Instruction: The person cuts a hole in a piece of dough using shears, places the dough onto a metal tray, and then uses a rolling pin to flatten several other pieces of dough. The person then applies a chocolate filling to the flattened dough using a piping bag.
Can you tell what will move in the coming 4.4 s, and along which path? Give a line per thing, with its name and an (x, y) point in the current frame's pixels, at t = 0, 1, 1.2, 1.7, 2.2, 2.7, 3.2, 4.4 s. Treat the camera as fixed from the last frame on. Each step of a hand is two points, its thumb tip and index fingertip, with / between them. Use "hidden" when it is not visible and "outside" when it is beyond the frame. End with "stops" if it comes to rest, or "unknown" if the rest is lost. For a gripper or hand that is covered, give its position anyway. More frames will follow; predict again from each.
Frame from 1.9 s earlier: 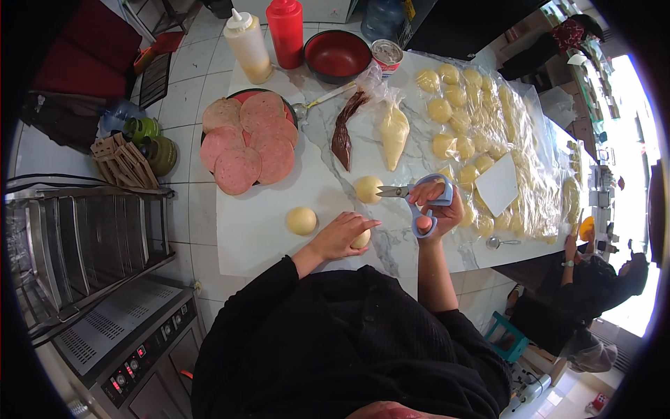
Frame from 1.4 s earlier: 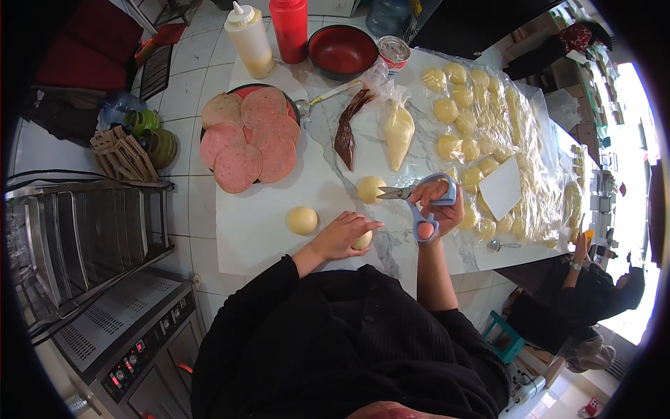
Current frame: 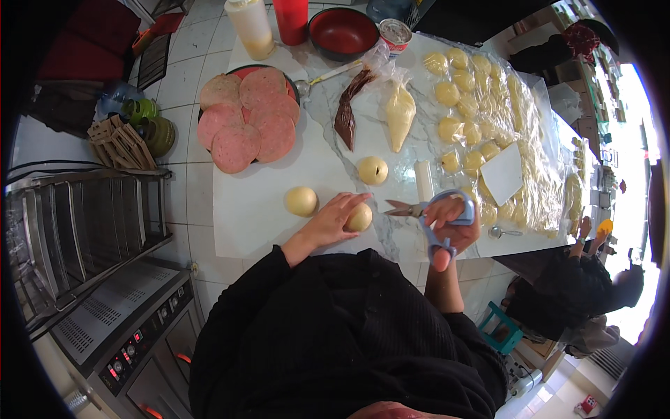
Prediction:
blue-handled scissors: (427, 212) (395, 231) (393, 231) (412, 216) (317, 209) (316, 208) (429, 171) (404, 187)
right hand: (440, 269)/(451, 213) (393, 282)/(406, 232) (390, 276)/(400, 234) (441, 266)/(442, 221) (331, 268)/(335, 208) (314, 252)/(328, 217) (409, 188)/(430, 170) (311, 220)/(287, 196)

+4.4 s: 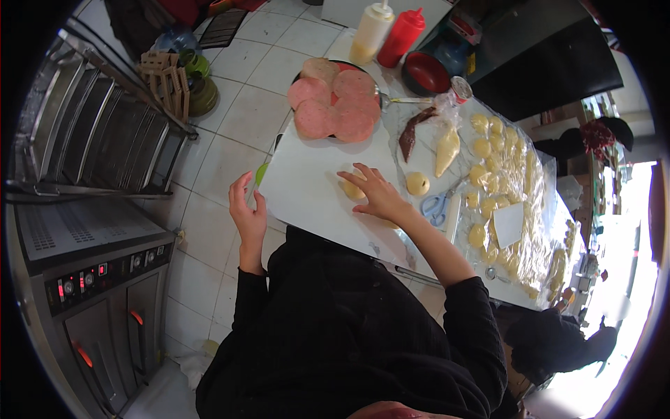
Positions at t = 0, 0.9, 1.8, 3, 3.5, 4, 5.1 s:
slit dough ball: (389, 222) (389, 222) (389, 222) (389, 222) (389, 222) (405, 208) (388, 222)
slit dough ball: (353, 189) (389, 228) (347, 311) (331, 229) stops
metal baking tray: hidden (310, 251) (312, 267) (307, 271) stops
left hand: (255, 192)/(249, 174) (272, 237)/(269, 233) (305, 251)/(310, 251) (263, 331)/(266, 331) (261, 333)/(262, 334) (263, 334)/(265, 335) (267, 334)/(270, 335)
right hand: (357, 206)/(347, 177) (406, 237)/(390, 215) (353, 319)/(344, 304) (333, 236)/(330, 219) (341, 286)/(330, 265) (405, 214)/(406, 197) (381, 226)/(387, 211)

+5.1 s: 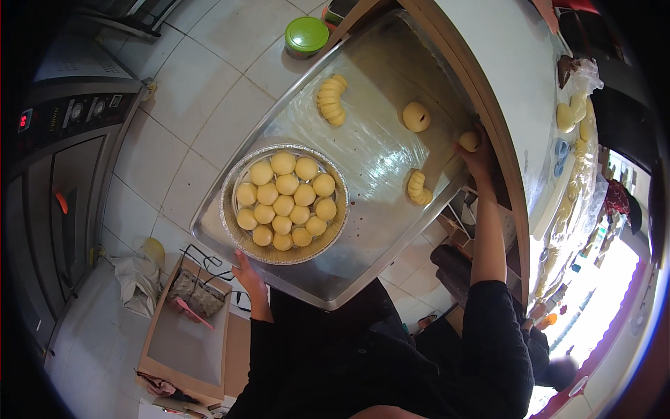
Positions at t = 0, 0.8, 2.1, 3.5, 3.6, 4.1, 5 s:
slit dough ball: (565, 117) (562, 116) (399, 37) hidden hidden hidden hidden
metal baking tray: (345, 168) (350, 165) (339, 166) (413, 131) stops
left hand: (237, 251)/(239, 252) (233, 252)/(236, 249) (240, 250)/(244, 251) (589, 367)/(564, 304) unknown
right hand: (460, 143)/(474, 128) (563, 110)/(570, 102) (387, 43)/(399, 22) (453, 251)/(459, 237) (459, 246)/(463, 230) (438, 195)/(441, 177) unknown

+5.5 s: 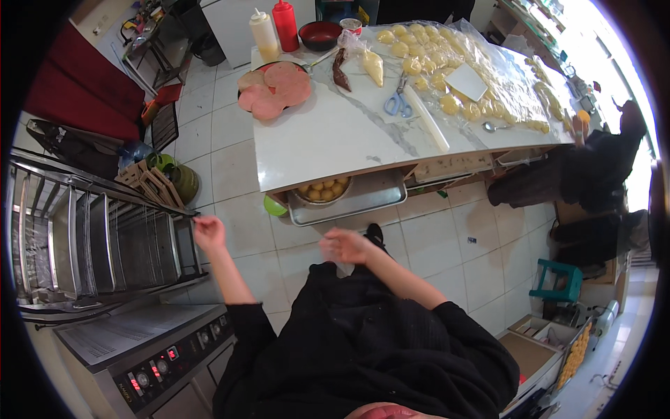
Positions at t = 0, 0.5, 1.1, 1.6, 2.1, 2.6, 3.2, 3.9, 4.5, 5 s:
slit dough ball: hidden hidden hidden (301, 189) (295, 228) (239, 296) (145, 285) hidden hidden hidden
slit dough ball: hidden hidden hidden (379, 173) (371, 191) (282, 231) (153, 216) (128, 222) hidden hidden
slit dough ball: hidden hidden hidden (345, 202) (344, 232) (278, 279) (165, 257) (141, 251) hidden hidden
metal baking tray: (353, 199) (341, 208) (352, 222) (350, 254) (352, 273) (304, 310) (192, 287) (150, 250) (121, 242) (137, 240)
left hand: (198, 222)/(194, 220) (276, 232)/(279, 232) (293, 232)/(298, 241) (314, 314)/(317, 320) (336, 353)/(340, 355) (330, 379)/(337, 379) (244, 342)/(257, 341) (204, 298)/(217, 296) (162, 288)/(172, 289) (171, 294)/(172, 285)
right hand: (336, 237)/(328, 237) (393, 201)/(393, 207) (403, 197)/(402, 206) (427, 277)/(429, 286) (440, 292)/(449, 304) (395, 288)/(408, 293) (263, 229)/(281, 231) (189, 194)/(201, 191) (144, 206)/(141, 198) (194, 227)/(193, 217)

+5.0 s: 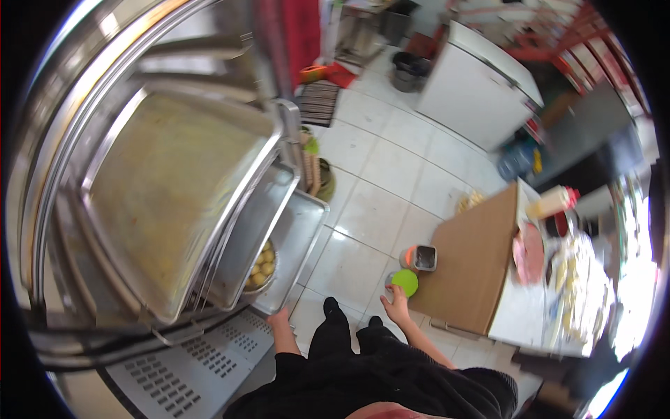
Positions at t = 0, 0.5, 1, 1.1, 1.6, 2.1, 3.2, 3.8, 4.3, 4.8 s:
metal baking tray: (288, 251) (274, 256) stops
white rolling pin: (556, 320) (556, 320) (556, 320) (556, 320) (558, 316) (561, 294) (566, 307) (532, 285) (527, 329) (529, 306)
plain dough piece: hidden hidden hidden hidden hidden hidden (615, 265) (535, 323) (525, 322) (527, 315)
left hand: (262, 310)/(267, 300) (257, 292)/(262, 287) (492, 290)/(490, 280) (516, 296)/(515, 286) (556, 322)/(565, 316) (563, 307)/(558, 311) (571, 303)/(566, 308) (536, 305)/(533, 292) (521, 331)/(529, 319) (530, 293)/(536, 277)
right hand: (383, 298)/(388, 287) (422, 343)/(426, 336) (491, 386)/(493, 383) (512, 378)/(516, 375) (552, 336)/(555, 334) (605, 279)/(604, 276) (619, 272)/(617, 261) (536, 331)/(539, 316) (525, 337)/(532, 319) (542, 292)/(551, 279)

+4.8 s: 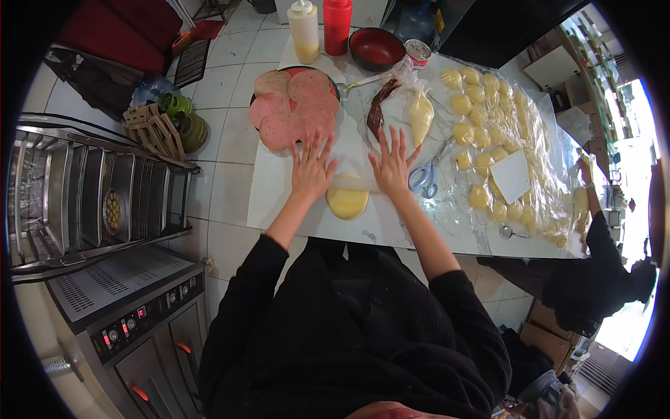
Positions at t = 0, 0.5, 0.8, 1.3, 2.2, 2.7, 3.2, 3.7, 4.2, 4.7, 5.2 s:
white rolling pin: (352, 183) (344, 227) (241, 206) (197, 219) (357, 190) (354, 181) (345, 201) (262, 184) (177, 197) (240, 177) (275, 177)
plain dough piece: (347, 198) (345, 201) (343, 207) (340, 174) (347, 192) (344, 192) (345, 191) (340, 193) (344, 188) stops
left hand: (334, 162)/(330, 136) (313, 233)/(313, 220) (243, 236)/(229, 229) (215, 243)/(201, 239) (336, 187)/(338, 164) (338, 159)/(333, 163) (334, 195)/(329, 173) (244, 205)/(234, 198) (209, 214)/(204, 207) (282, 194)/(275, 185) (310, 201)/(295, 192)
right hand: (372, 157)/(384, 134) (381, 193)/(378, 176) (352, 195)/(348, 183) (361, 185)/(347, 176) (378, 194)/(377, 177) (377, 174)/(384, 180) (361, 212)/(366, 189) (349, 190)/(347, 167) (314, 230)/(314, 199) (435, 179)/(444, 152) (549, 128)/(555, 125)

